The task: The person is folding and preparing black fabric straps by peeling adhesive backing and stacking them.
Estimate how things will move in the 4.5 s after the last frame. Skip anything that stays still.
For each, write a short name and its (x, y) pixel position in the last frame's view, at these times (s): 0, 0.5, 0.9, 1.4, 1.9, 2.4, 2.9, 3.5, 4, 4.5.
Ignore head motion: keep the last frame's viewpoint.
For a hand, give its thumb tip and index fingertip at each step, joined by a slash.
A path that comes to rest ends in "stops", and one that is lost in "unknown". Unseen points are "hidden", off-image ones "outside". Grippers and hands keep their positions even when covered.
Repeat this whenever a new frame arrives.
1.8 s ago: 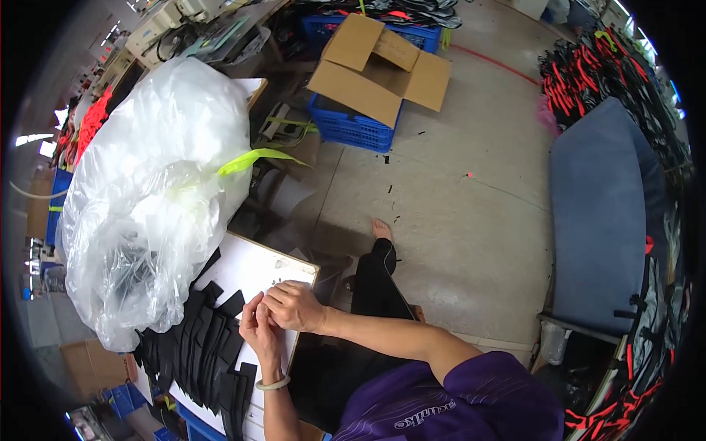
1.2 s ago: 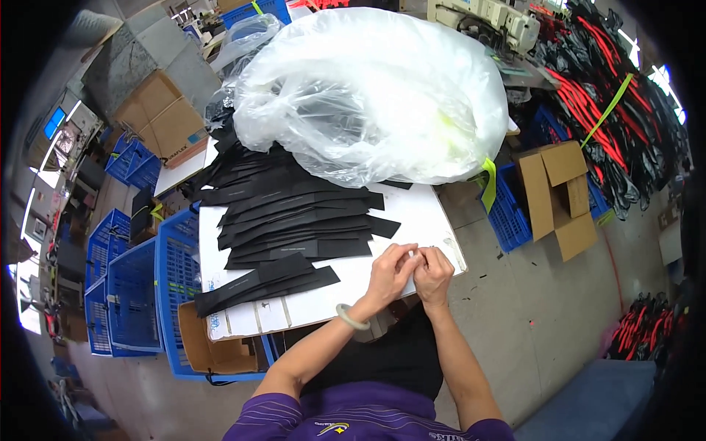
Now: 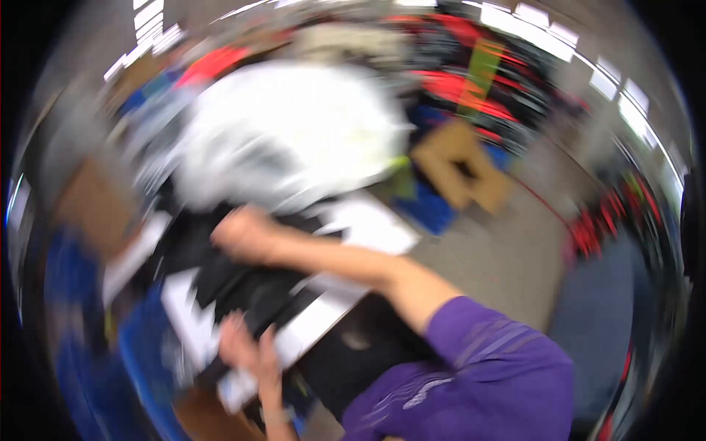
black fabric strap: hidden (414, 249) (403, 246) (414, 254) (390, 238) (322, 273) (282, 278) (278, 305) (296, 316) (295, 310)
white rectangular insert: hidden hidden hidden hidden hidden hidden hidden hidden (322, 302) (311, 288)
left hand: (266, 329)/(238, 317) (404, 225)/(396, 227) (370, 216)/(372, 206) (398, 204)/(406, 206) (374, 207)/(379, 217) (316, 250)/(324, 262) (283, 261)/(284, 261) (291, 285)/(291, 284) (328, 304)/(313, 296) (293, 288)/(298, 295)
right hand: (227, 247)/(228, 244) (421, 266)/(435, 264) (430, 265)/(437, 268) (410, 262)/(418, 261) (401, 256)/(411, 248) (351, 292)/(353, 275) (296, 199)/(294, 197) (303, 192)/(298, 190) (333, 297)/(329, 298) (324, 302)/(327, 299)

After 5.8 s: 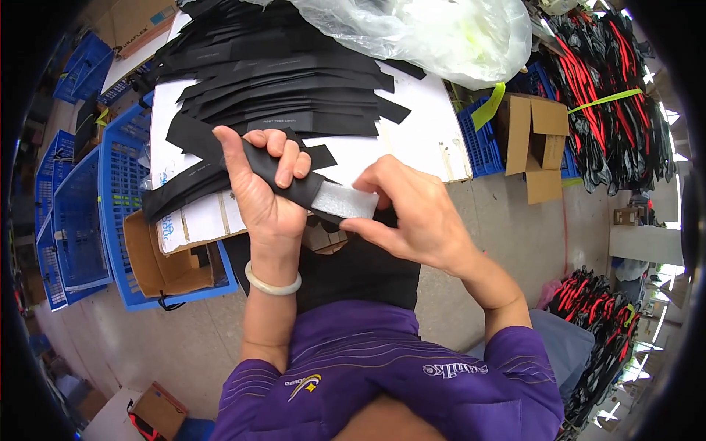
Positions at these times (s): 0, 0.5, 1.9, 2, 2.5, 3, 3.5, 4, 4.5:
black fabric strap: (276, 169) (289, 167) (341, 208) (343, 206) (333, 194) (366, 180) (364, 179) (363, 178) (357, 181)
left hand: (210, 135)/(257, 144) (233, 123)/(274, 140) (402, 226)/(374, 206) (401, 225)/(374, 205) (320, 172)/(349, 154) (357, 218)/(373, 180) (363, 209)/(386, 177) (365, 206)/(386, 174) (373, 202)/(383, 176)
right hand: (353, 221)/(372, 201) (349, 209)/(356, 197) (368, 216)/(376, 205) (372, 218)/(378, 207) (373, 213)/(373, 201) (404, 201)/(405, 176) (406, 196)/(405, 175) stops

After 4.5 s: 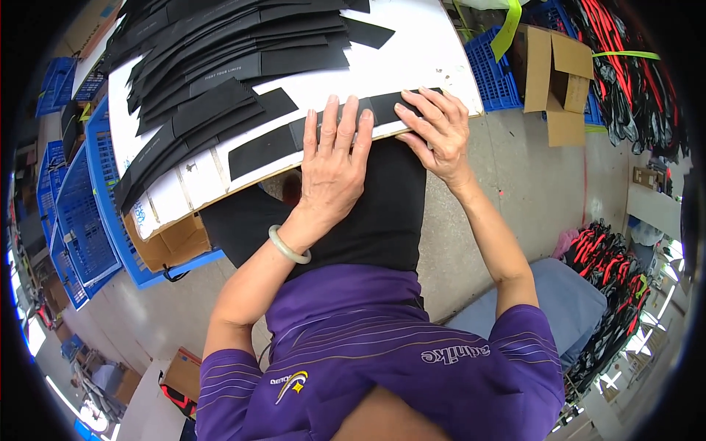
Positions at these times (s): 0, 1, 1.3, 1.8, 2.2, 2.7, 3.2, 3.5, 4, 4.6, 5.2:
black fabric strap: (334, 125) (335, 126) (327, 125) (332, 127) (325, 127) (339, 123) (344, 131) (212, 167) (163, 163) hidden hidden
small stack of black straps: (199, 123) (199, 123) (199, 123) (199, 123) (199, 123) (199, 123) (199, 123) (199, 123) (192, 148) (205, 162) (236, 245)
left hand: (357, 149)/(366, 116) (363, 150)/(373, 117) (370, 145)/(370, 106) (378, 147)/(379, 115) (381, 150)/(381, 114) (370, 155)/(375, 120) (379, 151)/(391, 115) (250, 172)/(248, 140) (186, 180)/(166, 163) (192, 209)/(208, 197) (186, 290)/(207, 218)
right hand: (403, 135)/(399, 112) (407, 136)/(407, 109) (284, 149)/(276, 136) (274, 153)/(277, 143) (263, 152)/(267, 142) (257, 158)/(258, 147) (327, 102)/(332, 98) (453, 56)/(455, 58) (169, 144)/(170, 127) (190, 188)/(164, 157) (138, 169)/(140, 161)

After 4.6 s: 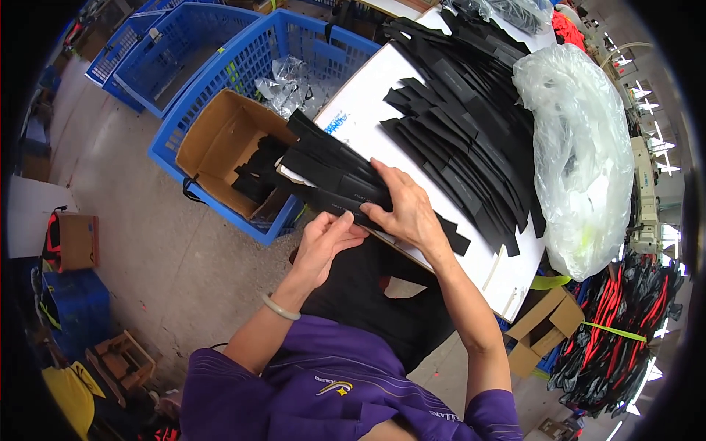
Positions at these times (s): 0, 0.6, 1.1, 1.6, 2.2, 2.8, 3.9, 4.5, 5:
small stack of black straps: (359, 187) (336, 270) (351, 290) (374, 281) (382, 283) (387, 282) (261, 175) hidden hidden
left hand: (347, 215)/(355, 218) (321, 270)/(376, 245) (335, 312)/(392, 284) (358, 318)/(416, 277) (362, 325)/(422, 285) (369, 333)/(429, 282) (249, 172)/(246, 185) (148, 242)/(172, 289) outside
right hand: (370, 206)/(379, 164) (439, 193)/(426, 180) (427, 188)/(393, 183) (435, 261)/(443, 244) (437, 258)/(442, 252) (471, 229)/(470, 230) (395, 241)/(411, 221) (370, 215)/(386, 195) (362, 210)/(379, 196)

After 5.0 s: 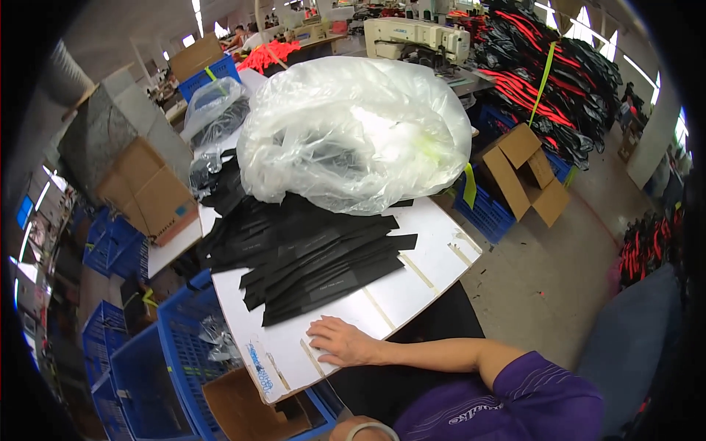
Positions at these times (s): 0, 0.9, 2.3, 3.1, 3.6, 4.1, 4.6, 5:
black fabric strap: hidden (304, 249) (352, 287) (359, 273) (351, 297) (356, 284) (344, 319) (334, 317)
white rectangular insert: hidden hidden hidden hidden hidden (372, 248) (354, 302) (377, 302)
left hand: outside (349, 327)/(344, 320) (337, 274)/(345, 270) (344, 250)/(360, 264) (329, 276)/(350, 290) (366, 266)/(358, 252) (362, 299)/(351, 298) (275, 295)/(305, 298)
right hand: (322, 360)/(316, 344) (311, 251)/(305, 239) (372, 288)/(376, 291) (387, 293)/(390, 274) (382, 135)/(377, 133) (377, 243)/(374, 242) (371, 302)/(374, 291) (393, 305)/(395, 296)

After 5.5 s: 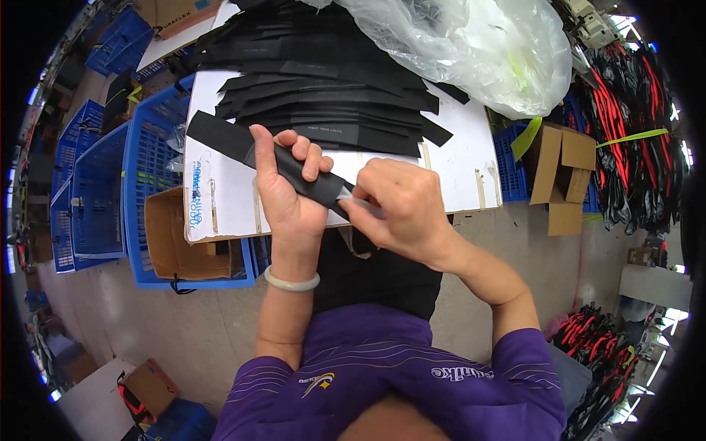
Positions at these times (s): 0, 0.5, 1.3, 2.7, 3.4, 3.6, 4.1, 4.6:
black fabric strap: (298, 171) (281, 169) (282, 175) (314, 216) (309, 202) (315, 190) (395, 190) (402, 192)
white rectangular insert: (347, 198) (333, 200) (320, 198) (285, 227) hidden hidden hidden hidden
left hand: (247, 131)/(288, 140) (238, 138)/(274, 147) (240, 143)/(274, 154) (362, 257)/(325, 210) (254, 172)/(310, 170) (245, 149)/(313, 123) (391, 232)/(402, 196) (397, 223)/(416, 195)
right hand: (352, 200)/(375, 200) (348, 203)/(356, 194) (335, 209)/(346, 201) (357, 255)/(360, 238) (355, 255)/(354, 228) (375, 235)/(376, 206) (421, 203)/(420, 192) (439, 216)/(444, 197)

